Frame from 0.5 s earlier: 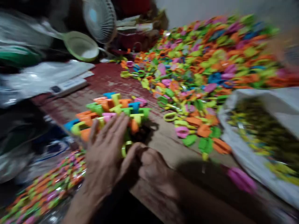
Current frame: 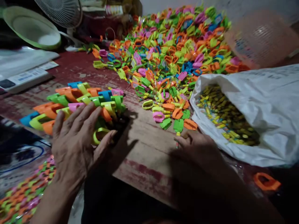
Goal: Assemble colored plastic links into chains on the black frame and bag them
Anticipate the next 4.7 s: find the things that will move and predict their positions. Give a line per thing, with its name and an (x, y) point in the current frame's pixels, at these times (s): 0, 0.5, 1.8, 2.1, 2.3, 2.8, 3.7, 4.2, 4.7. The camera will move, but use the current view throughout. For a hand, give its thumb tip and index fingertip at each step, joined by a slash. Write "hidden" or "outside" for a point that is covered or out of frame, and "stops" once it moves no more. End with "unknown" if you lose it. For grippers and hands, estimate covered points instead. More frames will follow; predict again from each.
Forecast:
green plastic link: (178, 126) (143, 137) (109, 137) (109, 137) (109, 137) (109, 137) (109, 137) (109, 137) hidden
pink plastic link: hidden hidden hidden hidden hidden (147, 106) (135, 124) (118, 126) hidden
left hand: (110, 133)/(101, 109) (92, 134)/(100, 112) unknown
right hand: (177, 138)/(183, 142) (131, 142)/(130, 141) (143, 127)/(134, 126) (158, 103)/(164, 106) (160, 105)/(163, 109) (149, 125)/(152, 126) (122, 129)/(120, 126) (118, 133)/(106, 133) unknown

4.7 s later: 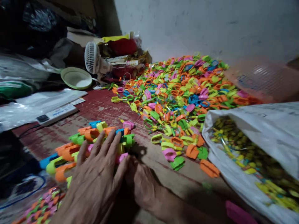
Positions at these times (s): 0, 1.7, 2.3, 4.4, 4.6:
green plastic link: hidden (131, 152) (134, 143) stops
left hand: (124, 163)/(127, 137) (128, 157)/(129, 137) (131, 148)/(134, 134) stops

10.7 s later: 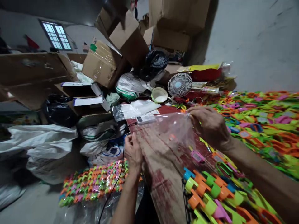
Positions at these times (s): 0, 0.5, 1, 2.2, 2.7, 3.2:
clear plastic bag: (164, 134) (162, 143) (160, 139) (200, 142) (203, 151) (202, 150)
left hand: (137, 130)/(141, 140) (145, 132)/(157, 135) (153, 133)/(152, 138) (204, 150)/(196, 148) (180, 149)/(175, 150) (180, 147)/(179, 150)
right hand: (188, 120)/(184, 122) (183, 141)/(178, 142) (167, 130)/(167, 131) unknown

